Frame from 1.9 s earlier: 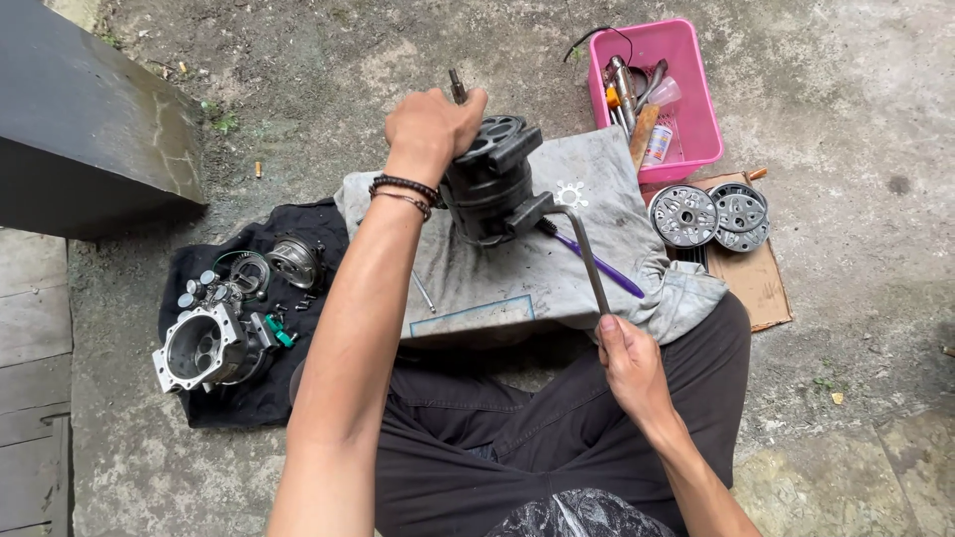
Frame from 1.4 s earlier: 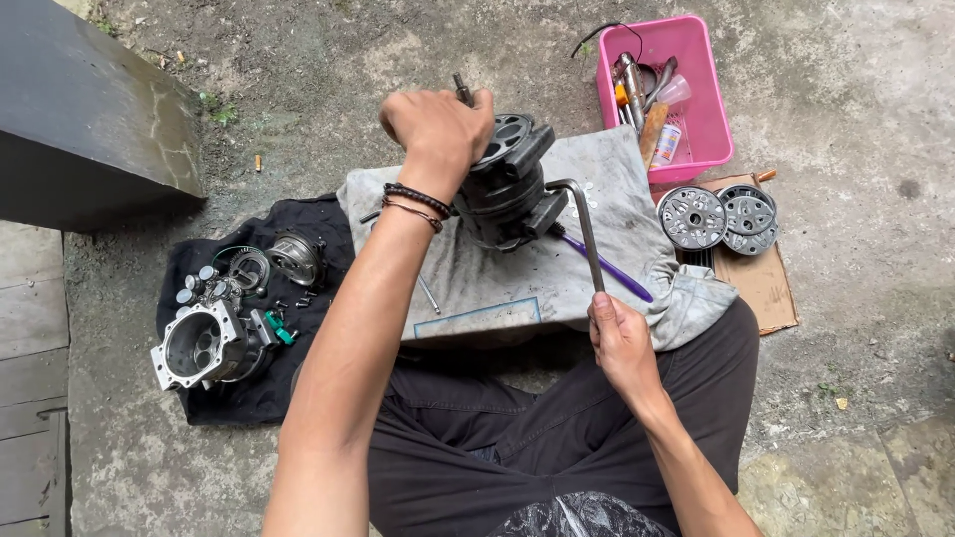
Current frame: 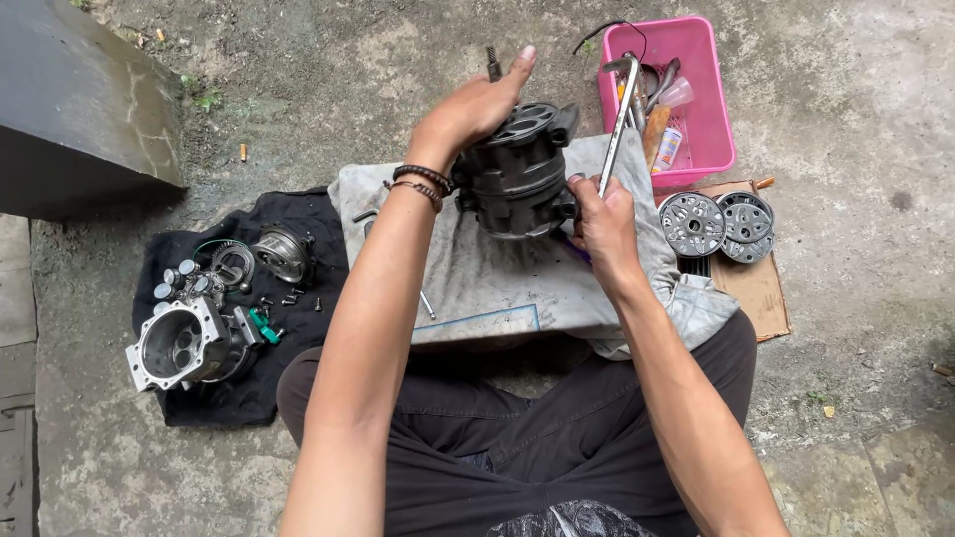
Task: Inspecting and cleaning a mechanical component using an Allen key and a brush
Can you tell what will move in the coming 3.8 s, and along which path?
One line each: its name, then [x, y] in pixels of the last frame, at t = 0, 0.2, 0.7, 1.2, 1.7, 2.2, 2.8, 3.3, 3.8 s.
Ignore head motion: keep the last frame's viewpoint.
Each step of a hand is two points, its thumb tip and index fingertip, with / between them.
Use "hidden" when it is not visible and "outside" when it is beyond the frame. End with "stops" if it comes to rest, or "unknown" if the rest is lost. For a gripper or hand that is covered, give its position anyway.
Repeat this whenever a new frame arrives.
dark metal compressor body with shaft: [515, 173] [511, 173] [512, 175] [514, 177] [516, 175] [518, 175] [515, 179] [508, 179] [518, 213]
large L-shaped Allen key: [618, 130] [612, 128] [610, 128] [607, 125] [606, 123] [610, 123] [610, 122] [607, 119] [608, 179]
left hand: [528, 52]/[513, 105] [524, 49]/[500, 120] [522, 65]/[484, 123] [515, 98]/[491, 142] [513, 93]/[492, 130] [519, 90]/[491, 145] [515, 97]/[483, 153] [508, 105]/[488, 147] [548, 175]/[545, 147]
right hand: [578, 180]/[586, 194] [575, 176]/[581, 190] [575, 174]/[578, 187] [575, 172]/[577, 186] [578, 166]/[579, 176] [579, 168]/[582, 177] [579, 170]/[581, 180] [572, 170]/[579, 186] [574, 237]/[584, 254]

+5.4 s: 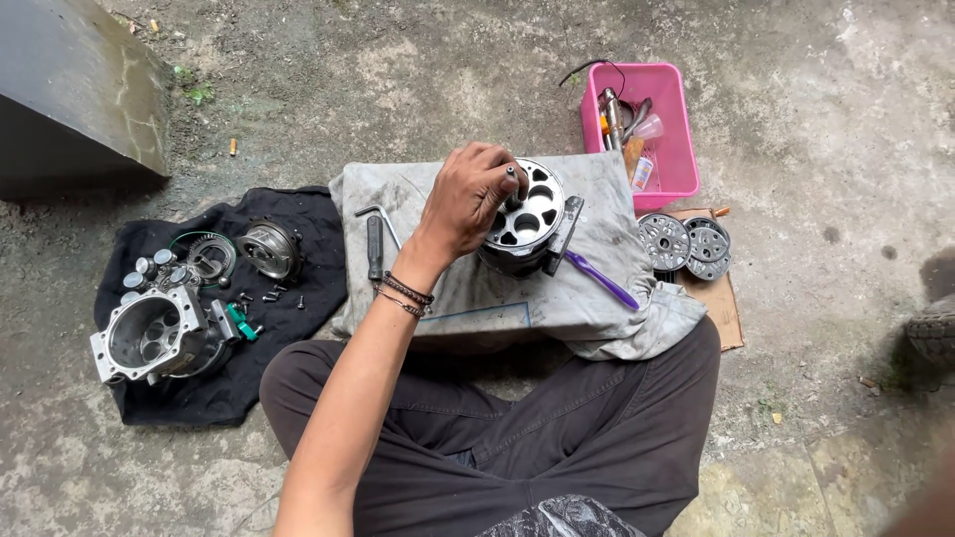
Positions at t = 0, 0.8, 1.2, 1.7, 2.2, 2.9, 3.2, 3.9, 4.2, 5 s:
dark metal compressor body with shaft: [522, 218] [520, 218] [521, 220] [519, 222] [528, 219] [522, 222] [523, 223] [508, 226] [488, 219] [482, 240]
large L-shaped Allen key: hidden [633, 289] [648, 270] [630, 284] [615, 281] [667, 248] [791, 210] [592, 254] stops
left hand: [515, 183]/[519, 197] [528, 191]/[522, 181] [540, 197]/[546, 162] [519, 185]/[549, 160] [509, 164]/[541, 153] [498, 201]/[537, 156] [508, 212]/[540, 158] [507, 183]/[513, 176] [466, 166]/[482, 163] [437, 191]/[454, 204]
right hand: [928, 355]/[896, 356] [688, 340]/[682, 347] [688, 338]/[686, 330] [674, 321]/[674, 314] [689, 320]/[675, 318] [717, 300]/[710, 351] [784, 300]/[743, 340] [616, 281]/[620, 314] stops

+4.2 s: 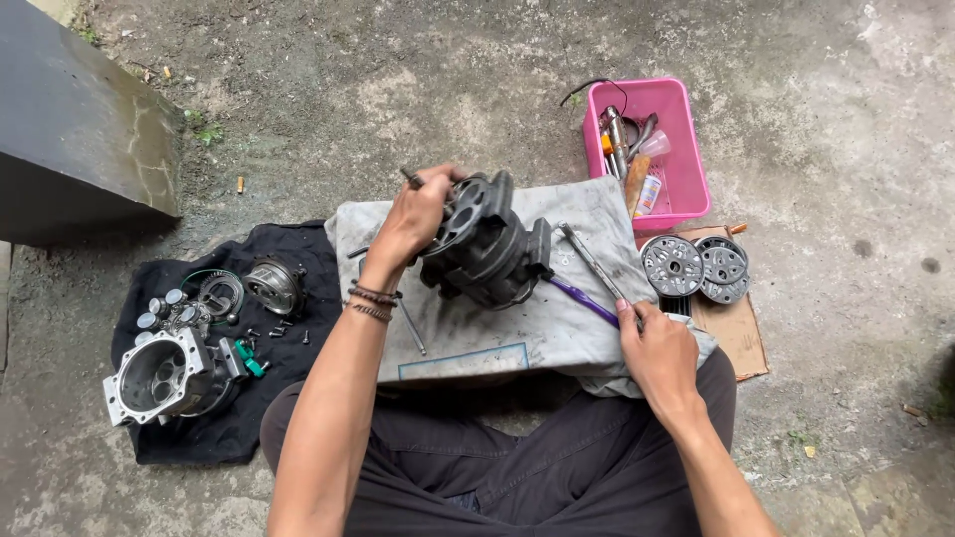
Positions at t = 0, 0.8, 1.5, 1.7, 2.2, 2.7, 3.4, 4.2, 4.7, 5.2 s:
dark metal compressor body with shaft: [483, 242] [479, 262] [481, 266] [488, 264] [475, 257] [494, 264] [477, 280] [477, 264] [481, 272] [480, 274]
large L-shaped Allen key: [598, 270] [598, 270] [598, 269] [599, 270] [598, 270] [597, 273] [596, 275] [599, 276] [562, 329] [545, 363]
left hand: [456, 190]/[475, 184] [429, 217]/[450, 226] [429, 233]/[454, 219] [436, 226]/[454, 221] [420, 236]/[441, 238] [446, 239]/[456, 228] [441, 244]/[427, 246] [490, 221]/[433, 222] [522, 243]/[463, 188] [524, 260]/[459, 183]
right hand: [622, 303]/[629, 331] [619, 302]/[632, 330] [619, 302]/[633, 330] [620, 301]/[633, 329] [621, 303]/[634, 330] [617, 302]/[630, 330] [615, 304]/[625, 330] [617, 305]/[628, 332] [592, 380]/[593, 412] [567, 405]/[575, 436]

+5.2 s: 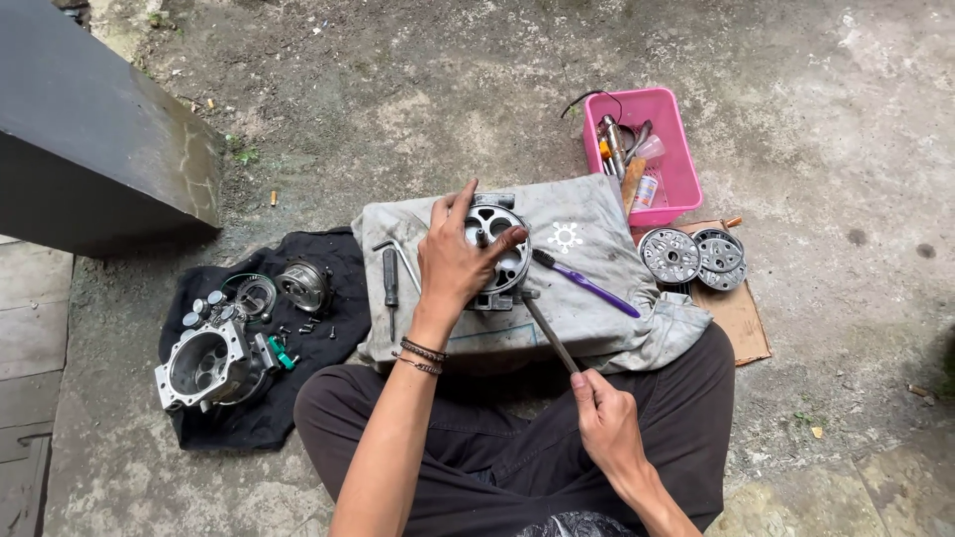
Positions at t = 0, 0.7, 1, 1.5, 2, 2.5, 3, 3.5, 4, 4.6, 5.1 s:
dark metal compressor body with shaft: [491, 252] [490, 253] [490, 249] [493, 245] [502, 254] [503, 253] [504, 255] [506, 251] [478, 250] [468, 274] [490, 284]
large L-shaped Allen key: [554, 340] [546, 335] [643, 354] [602, 334] [561, 337] [564, 337] [797, 355] [628, 320] [626, 340] [601, 335] [607, 323]
left hand: [527, 234]/[472, 178] [519, 247]/[510, 209] [517, 243]/[499, 199] [524, 237]/[489, 188] [516, 231]/[487, 190] [517, 231]/[485, 192] [515, 224]/[475, 191] [513, 228]/[475, 194] [464, 216]/[459, 182] [437, 253]/[448, 205] [488, 273]/[499, 222]
right hand: [575, 377]/[584, 409] [569, 374]/[578, 406] [623, 405]/[617, 424] [610, 383]/[607, 406] [573, 391]/[566, 411] [574, 390]/[565, 414] [664, 414]/[648, 410] [614, 380]/[595, 389] [616, 391]/[601, 406] [602, 387]/[591, 406] [612, 372]/[607, 392]

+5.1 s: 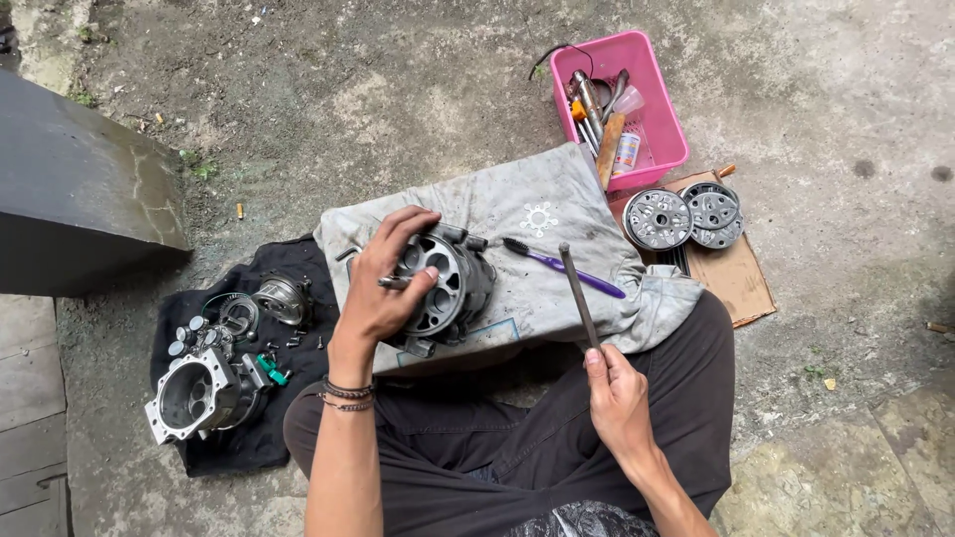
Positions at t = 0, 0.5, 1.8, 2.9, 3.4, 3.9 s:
dark metal compressor body with shaft: [439, 286] [440, 283] [437, 288] [391, 311] [391, 313] [421, 325]
large L-shaped Allen key: [580, 301] [550, 305] [540, 290] [562, 312] stops
left hand: [435, 275]/[438, 217] [446, 268]/[444, 213] [424, 282]/[418, 209] [336, 318]/[341, 239] [336, 322]/[345, 242] [354, 336]/[364, 258]
right hand: [590, 354]/[588, 373] [571, 363]/[569, 389] [572, 330]/[577, 359] [439, 339]/[452, 298] [431, 343]/[431, 301] [472, 365]/[476, 319]

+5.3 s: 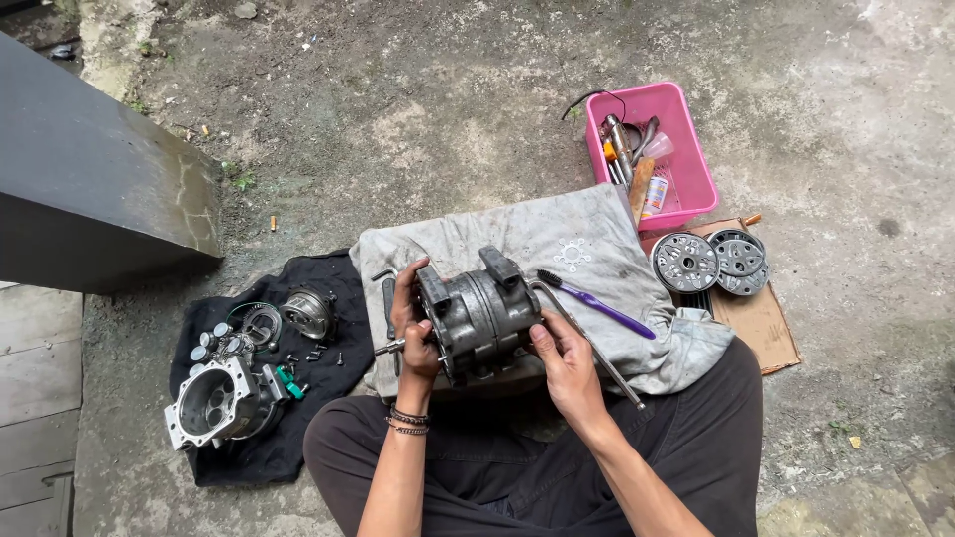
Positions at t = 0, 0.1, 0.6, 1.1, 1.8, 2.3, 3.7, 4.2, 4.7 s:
dark metal compressor body with shaft: [480, 316] [482, 315] [486, 306] [484, 303] [486, 308] [490, 341] [505, 332] [508, 327] [503, 323]
left hand: [435, 332]/[430, 255] [434, 328]/[428, 252] [445, 322]/[436, 246] [441, 311]/[426, 266] [476, 343]/[411, 264] [424, 326]/[458, 312] [449, 352]/[443, 349] [457, 351]/[442, 344] [436, 329]/[433, 331]
right hand: [537, 325]/[525, 308] [536, 319]/[530, 305] [539, 314]/[537, 316] [536, 313]/[536, 315] [534, 315]/[535, 320] [520, 384]/[546, 272] [546, 358]/[537, 266] [548, 349]/[538, 263] [545, 348]/[542, 262]

